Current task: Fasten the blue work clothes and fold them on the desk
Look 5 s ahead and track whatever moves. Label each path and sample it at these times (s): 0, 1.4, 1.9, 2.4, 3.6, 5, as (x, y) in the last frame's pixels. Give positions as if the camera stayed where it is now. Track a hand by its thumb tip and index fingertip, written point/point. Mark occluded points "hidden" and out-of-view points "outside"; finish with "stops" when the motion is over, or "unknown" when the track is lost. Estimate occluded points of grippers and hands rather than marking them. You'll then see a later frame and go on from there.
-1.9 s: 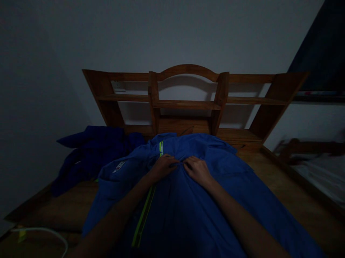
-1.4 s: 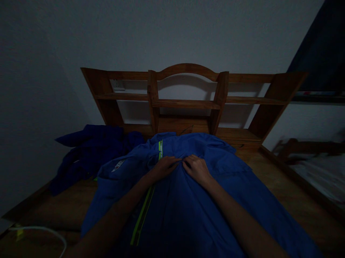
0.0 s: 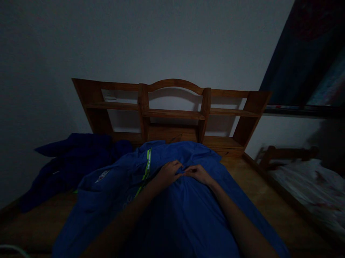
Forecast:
right hand: (185, 175)/(184, 174) (188, 171)/(187, 171) (190, 171)/(187, 169) (189, 172)/(189, 170) (187, 170)/(188, 171) (191, 174)/(188, 168)

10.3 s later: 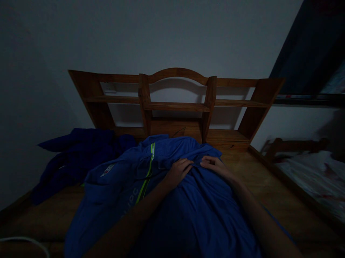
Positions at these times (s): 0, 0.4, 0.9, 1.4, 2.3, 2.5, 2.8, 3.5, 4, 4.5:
left hand: (192, 168)/(196, 164) (195, 172)/(195, 169) (194, 170)/(196, 167) (192, 169)/(199, 166) (197, 172)/(200, 169) (196, 172)/(199, 170) (196, 171)/(199, 169) (196, 172)/(199, 171) (199, 174)/(198, 173) (197, 169)/(195, 169)
right hand: (202, 164)/(203, 166) (201, 168)/(201, 167) (202, 169)/(205, 168) (205, 168)/(203, 166) (203, 171)/(203, 169) (203, 172)/(203, 170) (203, 170)/(203, 169) (203, 168)/(202, 169) (202, 170)/(201, 169) (202, 172)/(202, 169)

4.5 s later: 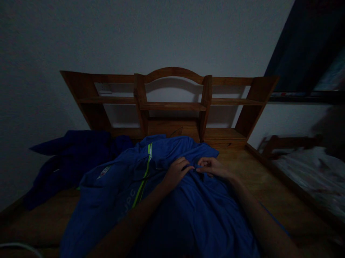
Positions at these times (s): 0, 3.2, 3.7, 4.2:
blue work shirt with neon stripes: (169, 199) (69, 179) (74, 185) (74, 185)
left hand: (194, 168)/(192, 168) (102, 160)/(115, 156) (180, 166)/(186, 161) (174, 161)/(177, 159)

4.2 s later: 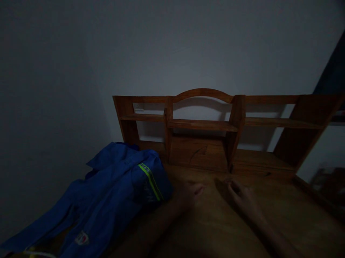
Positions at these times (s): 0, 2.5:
blue work shirt with neon stripes: (108, 197) outside
left hand: (202, 189)/(205, 187) (225, 228)/(229, 229)
right hand: (229, 185)/(225, 183) (296, 215)/(275, 196)

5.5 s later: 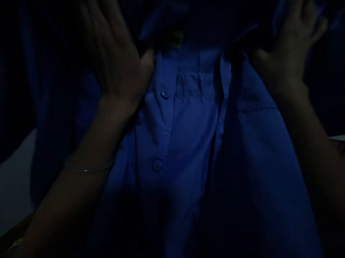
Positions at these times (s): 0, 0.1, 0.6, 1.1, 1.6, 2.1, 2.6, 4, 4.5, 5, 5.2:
blue work shirt with neon stripes: (186, 143) (186, 152) (177, 200) (177, 199) (176, 194) (174, 194) (172, 190) (173, 194) (172, 193) stops
left hand: (160, 59)/outside (160, 89)/(134, 50) (160, 166)/(152, 160) (171, 172)/(165, 167) (171, 169)/(168, 162) (171, 170)/(170, 163) (167, 172)/(166, 163) (177, 180)/(181, 172) (174, 171)/(177, 162) (173, 176)/(174, 169) (172, 175)/(174, 167)
right hand: (250, 54)/(274, 17) (233, 84)/(248, 58) (199, 164)/(198, 155) (186, 174)/(189, 171) (187, 158)/(192, 147) (179, 170)/(179, 158) (175, 176)/(177, 161) unknown

